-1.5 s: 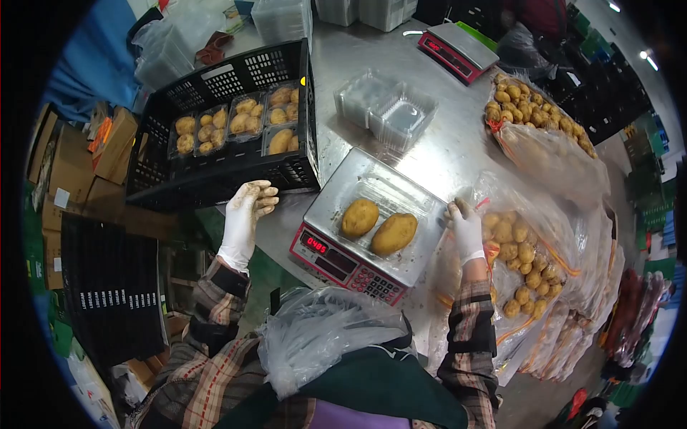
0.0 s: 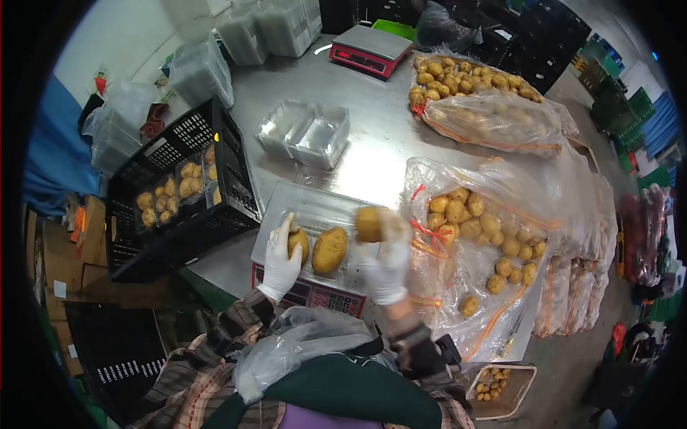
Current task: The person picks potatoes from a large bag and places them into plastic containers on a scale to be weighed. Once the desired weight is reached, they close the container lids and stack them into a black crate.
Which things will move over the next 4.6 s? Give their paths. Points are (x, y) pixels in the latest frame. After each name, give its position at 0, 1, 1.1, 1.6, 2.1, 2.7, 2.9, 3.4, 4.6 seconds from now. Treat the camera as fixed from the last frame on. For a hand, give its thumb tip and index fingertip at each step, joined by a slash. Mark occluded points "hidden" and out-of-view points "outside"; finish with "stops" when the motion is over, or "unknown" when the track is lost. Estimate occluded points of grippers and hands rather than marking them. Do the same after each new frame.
clear plastic clamshell container: (320, 241) (317, 249) (320, 248) (179, 192) (193, 217) (190, 210) stops
clear plastic clamshell container: hidden hidden hidden hidden (269, 127) (307, 128) (310, 132) (322, 107) (319, 226)
large clear bag of potatoes: (474, 252) (474, 252) (474, 252) (474, 252) (474, 252) (474, 252) (474, 252) (474, 252) (481, 236)
yellow potato: (371, 224) (309, 232) (309, 232) (196, 173) hidden hidden hidden hidden hidden
oval yellow potato: (297, 247) (286, 253) (286, 253) (163, 182) (191, 212) hidden hidden hidden hidden
left hand: (299, 248)/(291, 216) (274, 267)/(274, 266) (275, 264)/(275, 264) (143, 185)/(149, 180) (180, 205)/(184, 206) (334, 133)/(332, 127) (332, 141)/(329, 144) (322, 146)/(324, 146) (421, 248)/(421, 240)
right hand: (359, 243)/(381, 209) (349, 279)/(351, 275) (355, 280)/(356, 274) (273, 278)/(276, 256) (327, 268)/(329, 259) (372, 277)/(370, 267) (424, 295)/(424, 286) (493, 254)/(500, 251) (462, 218)/(468, 223)

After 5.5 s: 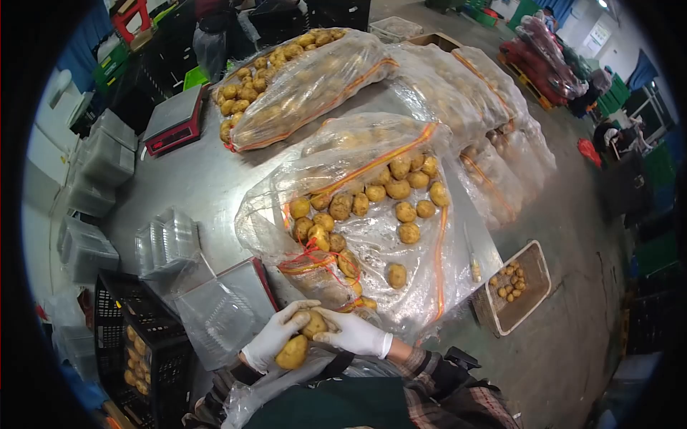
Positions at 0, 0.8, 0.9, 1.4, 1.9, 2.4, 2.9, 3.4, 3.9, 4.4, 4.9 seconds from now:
smooth oblong yellow potato: (292, 352) (294, 346) (284, 347) (255, 343) (221, 358) (252, 377) (250, 381) (255, 384) (218, 368) (219, 350) (219, 350)
round brownish potato: (312, 324) (304, 311) (295, 314) (265, 312) (221, 323) (251, 331) (239, 340) (233, 342) (206, 330) (219, 321) (219, 321)
small round potato: (397, 276) (397, 276) (397, 275) (364, 294) (319, 317) (261, 342) (252, 355) (244, 350) (266, 323) (235, 336) (235, 336)
small yellow potato: (409, 233) (409, 233) (409, 233) (410, 231) (353, 225) (326, 271) (298, 320) (271, 366) (286, 340) (248, 323) (248, 323)
left hand: (308, 316)/(319, 306) (292, 307)/(305, 301) (281, 308)/(294, 302) (244, 305)/(265, 295) (195, 328)/(203, 308) (219, 352)/(232, 335) (221, 362)/(222, 342) (242, 371)/(225, 348) (174, 348)/(194, 335) (190, 347)/(172, 330) (183, 366)/(180, 356)
right hand: (313, 334)/(312, 309) (362, 302)/(364, 296) (390, 285)/(395, 279) (408, 215)/(415, 211) (356, 236)/(352, 211) (243, 365)/(221, 328) (229, 368)/(210, 342) (240, 363)/(231, 344) (256, 316)/(249, 312) (235, 307)/(228, 291) (228, 321)/(215, 297)

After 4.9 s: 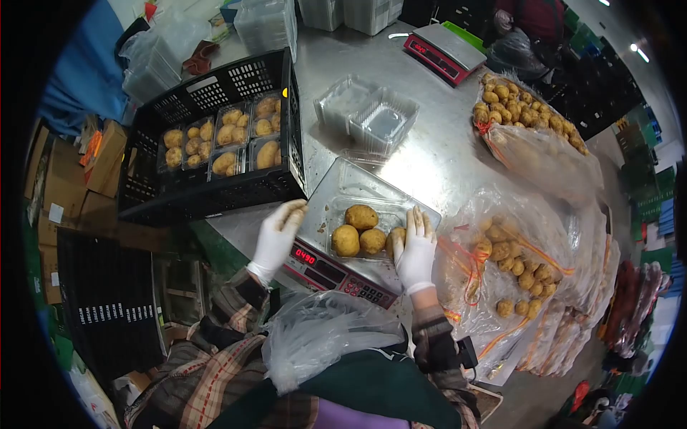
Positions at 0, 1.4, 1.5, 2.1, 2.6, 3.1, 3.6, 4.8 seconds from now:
clear plastic clamshell container: (367, 223) (367, 223) (367, 223) (367, 223) (367, 223) (378, 235) (380, 237) (198, 185)
smooth oblong yellow potato: (345, 240) (351, 238) (353, 239) (352, 239) (351, 239) (351, 239) (351, 239) (187, 173)
small yellow potato: hidden (510, 261) (508, 262) (483, 284) (399, 231) (402, 235) (402, 235) hidden
left hand: (301, 215)/(305, 203) (340, 240)/(352, 223) (344, 242)/(356, 224) (411, 265)/(425, 246) (329, 238)/(334, 221) (323, 234)/(332, 240) (336, 246)/(334, 245) (181, 169)/(182, 175)
right hand: (394, 236)/(410, 212) (498, 266)/(509, 258) (497, 263)/(510, 254) (506, 289)/(481, 274) (402, 236)/(416, 215) (422, 261)/(440, 241) (405, 279)/(407, 277) (369, 267)/(371, 257)

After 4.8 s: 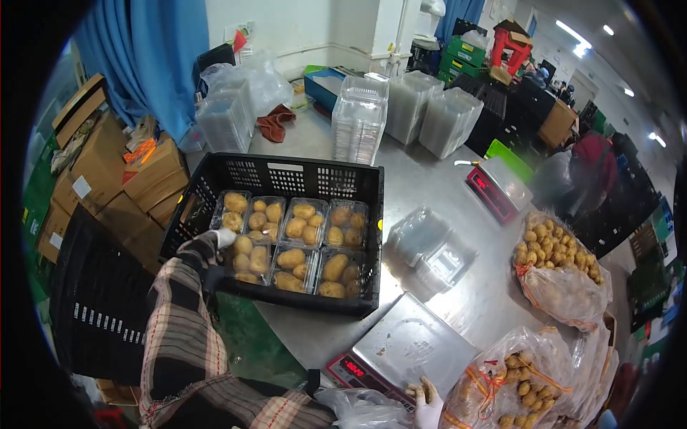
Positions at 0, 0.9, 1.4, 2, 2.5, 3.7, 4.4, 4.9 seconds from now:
clear plastic clamshell container: (432, 249) (438, 252) (457, 228) (459, 344) (434, 350) (442, 362) stops
large clear bag of potatoes: (510, 386) (510, 386) (510, 391) (504, 404) (502, 396) (502, 396) (502, 396) (518, 389)
large brownish potato: hidden hidden hidden (449, 418) (443, 411) (494, 418) (515, 396) (538, 318)
left hand: (238, 239)/(236, 244) (462, 278)/(454, 274) (468, 255)/(467, 252) (456, 385)/(470, 372) (427, 384)/(449, 366) (500, 402)/(500, 417) (526, 392)/(519, 394) (549, 323)/(542, 308)
right hand: (419, 390)/(420, 382) (451, 413)/(456, 403) (468, 417)/(482, 406) outside/(427, 421) (434, 416)/(455, 401) (494, 427)/(510, 411) (532, 404)/(533, 402) (552, 374)/(554, 375)

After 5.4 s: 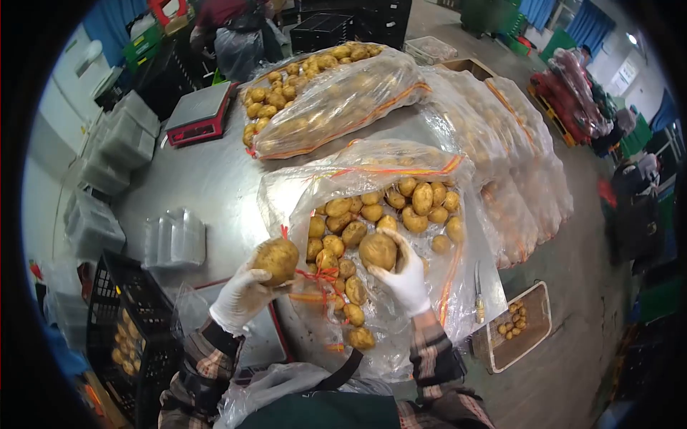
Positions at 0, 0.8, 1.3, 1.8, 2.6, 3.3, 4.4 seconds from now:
clear plastic clamshell container: (204, 316) (204, 316) (204, 316) (204, 316) (204, 316) (204, 316) (209, 341)
large brownish potato: (275, 261) (227, 363) (215, 347) (214, 332) stops
large rough potato: (378, 251) (287, 344) (237, 346) (236, 333) stops
small oval potato: (361, 338) (361, 338) (361, 338) (359, 339) (284, 341) (235, 312) (235, 312)
left hand: (264, 262)/(280, 248) (216, 370)/(219, 349) (227, 362)/(215, 343) (216, 339)/(205, 320) (143, 360)/(139, 350) (144, 367)/(143, 358) (190, 355)/(206, 358)
right hand: (370, 269)/(385, 230) (270, 344)/(272, 330) (236, 363)/(233, 349) (350, 318)/(357, 304) (272, 330)/(268, 332) (253, 280)/(250, 270) (235, 305)/(237, 281)

